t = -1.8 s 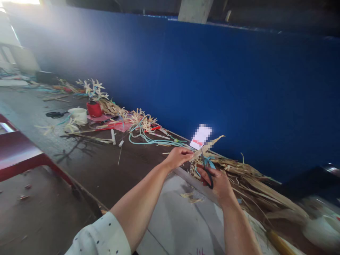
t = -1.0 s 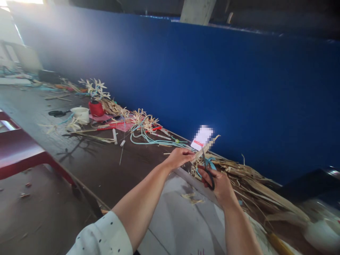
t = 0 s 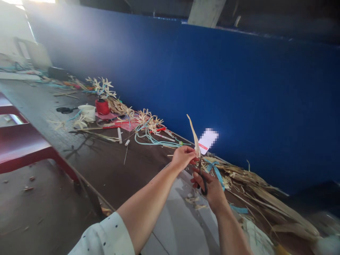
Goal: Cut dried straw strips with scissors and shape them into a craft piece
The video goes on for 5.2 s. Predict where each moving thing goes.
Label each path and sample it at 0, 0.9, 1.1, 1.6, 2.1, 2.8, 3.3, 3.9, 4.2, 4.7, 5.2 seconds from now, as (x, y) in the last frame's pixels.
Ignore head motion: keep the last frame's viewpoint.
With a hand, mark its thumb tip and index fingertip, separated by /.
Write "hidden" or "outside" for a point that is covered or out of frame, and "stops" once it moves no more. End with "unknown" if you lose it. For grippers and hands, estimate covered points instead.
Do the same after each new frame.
black-handled scissors: (201, 174) (203, 171) (203, 171) (204, 171) (206, 173) (211, 174) (212, 173) (211, 174) (203, 173) stops
dried straw strip: (195, 138) (189, 142) (189, 142) (192, 140) (211, 142) (219, 158) (219, 159) (214, 150) (197, 138) (199, 140) (200, 141)
left hand: (197, 152)/(196, 153) (202, 155)/(197, 157) (201, 155)/(197, 157) (200, 154)/(199, 156) (200, 158)/(201, 159) (198, 159)/(199, 160) (200, 156)/(198, 158) (201, 161)/(200, 161) (199, 157)/(197, 156) (200, 158)/(198, 159) (200, 158)/(199, 159)
right hand: (194, 173)/(193, 169) (196, 172)/(194, 170) (196, 172)/(194, 169) (197, 171)/(195, 168) (201, 173)/(196, 170) (205, 174)/(201, 170) (206, 173)/(202, 171) (205, 172)/(201, 172) (197, 173)/(194, 167) stops

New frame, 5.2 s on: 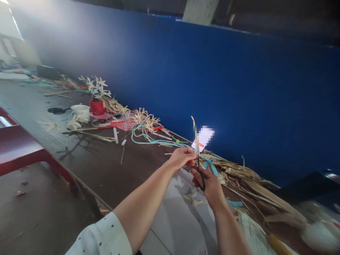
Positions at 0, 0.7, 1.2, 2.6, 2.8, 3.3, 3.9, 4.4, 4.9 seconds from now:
black-handled scissors: (199, 170) (199, 170) (198, 170) (200, 170) (199, 169) (210, 168) (217, 169) (209, 170) (207, 170)
dried straw strip: (196, 138) (194, 138) (195, 142) (196, 144) (196, 143) (195, 141) (206, 154) (190, 147) (197, 152)
left hand: (197, 156)/(195, 157) (197, 153)/(195, 155) (195, 152)/(193, 155) (196, 155)/(195, 157) (197, 155)/(195, 157) (195, 152)/(194, 154) (207, 164)/(203, 165) (192, 150)/(191, 153) (198, 154)/(196, 156)
right hand: (193, 172)/(191, 167) (191, 172)/(190, 168) (191, 173)/(190, 168) (192, 170)/(190, 167) (191, 171)/(190, 166) (202, 167)/(201, 164) (206, 168)/(209, 162) (198, 171)/(200, 161) (197, 171)/(199, 163)

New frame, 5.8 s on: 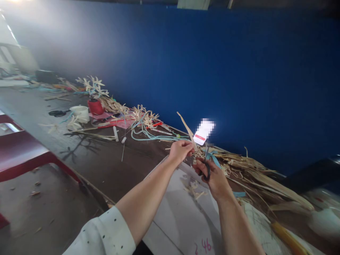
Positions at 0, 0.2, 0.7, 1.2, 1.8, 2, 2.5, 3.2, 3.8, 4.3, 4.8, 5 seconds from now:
black-handled scissors: (206, 161) (198, 162) (197, 163) (198, 162) (200, 163) (202, 163) (207, 163) (209, 163) (208, 163) (210, 162) (201, 163) (199, 164)
dried straw strip: (189, 131) (182, 128) (181, 128) (181, 129) (197, 128) (203, 132) (208, 141) (209, 145) (210, 144) (212, 142) (198, 129) (198, 129)
left hand: (194, 145)/(194, 147) (191, 141)/(191, 142) (191, 141)/(191, 142) (191, 140)/(191, 142) (193, 141)/(194, 143) (194, 144)/(195, 147) (196, 149)/(197, 152) (197, 150)/(198, 152) (196, 149)/(196, 150) (197, 154)/(196, 155) (195, 146)/(195, 146) (195, 147)/(195, 147)
right hand: (198, 162)/(196, 158) (191, 165)/(188, 161) (191, 164)/(189, 160) (190, 164)/(189, 161) (194, 163)/(192, 160) (196, 164)/(193, 159) (200, 164)/(197, 159) (201, 163)/(199, 159) (201, 163)/(199, 160) (203, 164)/(201, 160) (195, 164)/(192, 159) (192, 165)/(190, 160)

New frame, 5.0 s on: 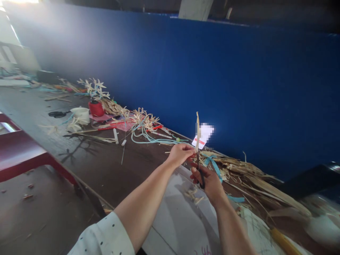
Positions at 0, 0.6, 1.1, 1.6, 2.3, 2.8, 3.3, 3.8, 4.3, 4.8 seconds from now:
dried straw strip: (198, 134) (198, 136) (196, 134) (196, 133) (192, 135) (195, 137) (192, 138) (192, 137) (195, 139) (195, 139)

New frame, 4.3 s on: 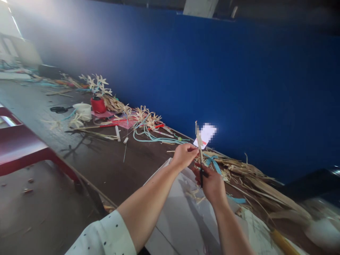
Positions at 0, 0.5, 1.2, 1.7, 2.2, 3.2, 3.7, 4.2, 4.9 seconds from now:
black-handled scissors: (201, 168) (201, 168) (221, 164) (218, 165) (219, 165) (216, 169) (222, 166) (225, 168) (226, 166)
dried straw strip: (199, 139) (198, 139) (209, 148) (207, 148) (206, 147) (201, 142) (220, 158) (221, 162) (219, 165)
left hand: (198, 150)/(198, 153) (197, 150)/(198, 152) (207, 159)/(205, 160) (207, 156)/(205, 158) (204, 156)/(202, 158) (198, 149)/(199, 152) (209, 169)/(209, 170) (213, 169)/(208, 170) (214, 168)/(212, 174)
right hand: (194, 169)/(195, 163) (192, 169)/(194, 164) (211, 163)/(213, 157) (206, 166)/(209, 158) (208, 164)/(209, 158) (207, 171)/(205, 164) (211, 166)/(217, 160) (215, 167)/(215, 161) (216, 166)/(215, 161)

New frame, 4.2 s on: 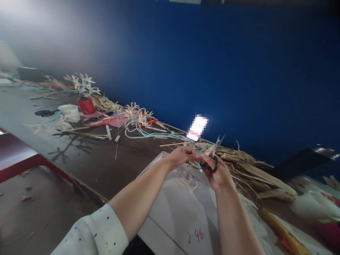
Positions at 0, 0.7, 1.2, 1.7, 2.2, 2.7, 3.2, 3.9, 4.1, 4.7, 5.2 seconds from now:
black-handled scissors: (214, 155) (215, 154) (217, 155) (218, 156) (220, 157) (220, 157) (215, 154) (212, 154) (199, 158) stops
dried straw strip: (209, 150) (208, 153) (211, 153) (212, 153) (215, 154) (214, 153) (208, 151) (202, 142) (191, 132) (202, 140) (197, 145)
left hand: (201, 157)/(198, 159) (203, 157)/(202, 163) (202, 163)/(201, 165) (202, 166)/(204, 164) (204, 168)/(206, 165) (202, 170)/(206, 167) (206, 158)/(199, 161) (195, 149)/(194, 152) (187, 140)/(187, 144) (192, 146)/(190, 148) (192, 146)/(190, 148)
right hand: (204, 155)/(204, 150) (205, 154)/(205, 150) (207, 154)/(209, 151) (208, 154)/(210, 150) (211, 153)/(213, 151) (209, 154)/(212, 152) (204, 153)/(206, 150) (207, 151)/(203, 151) (193, 159)/(192, 156) (191, 163)/(189, 160) (192, 165)/(191, 161)

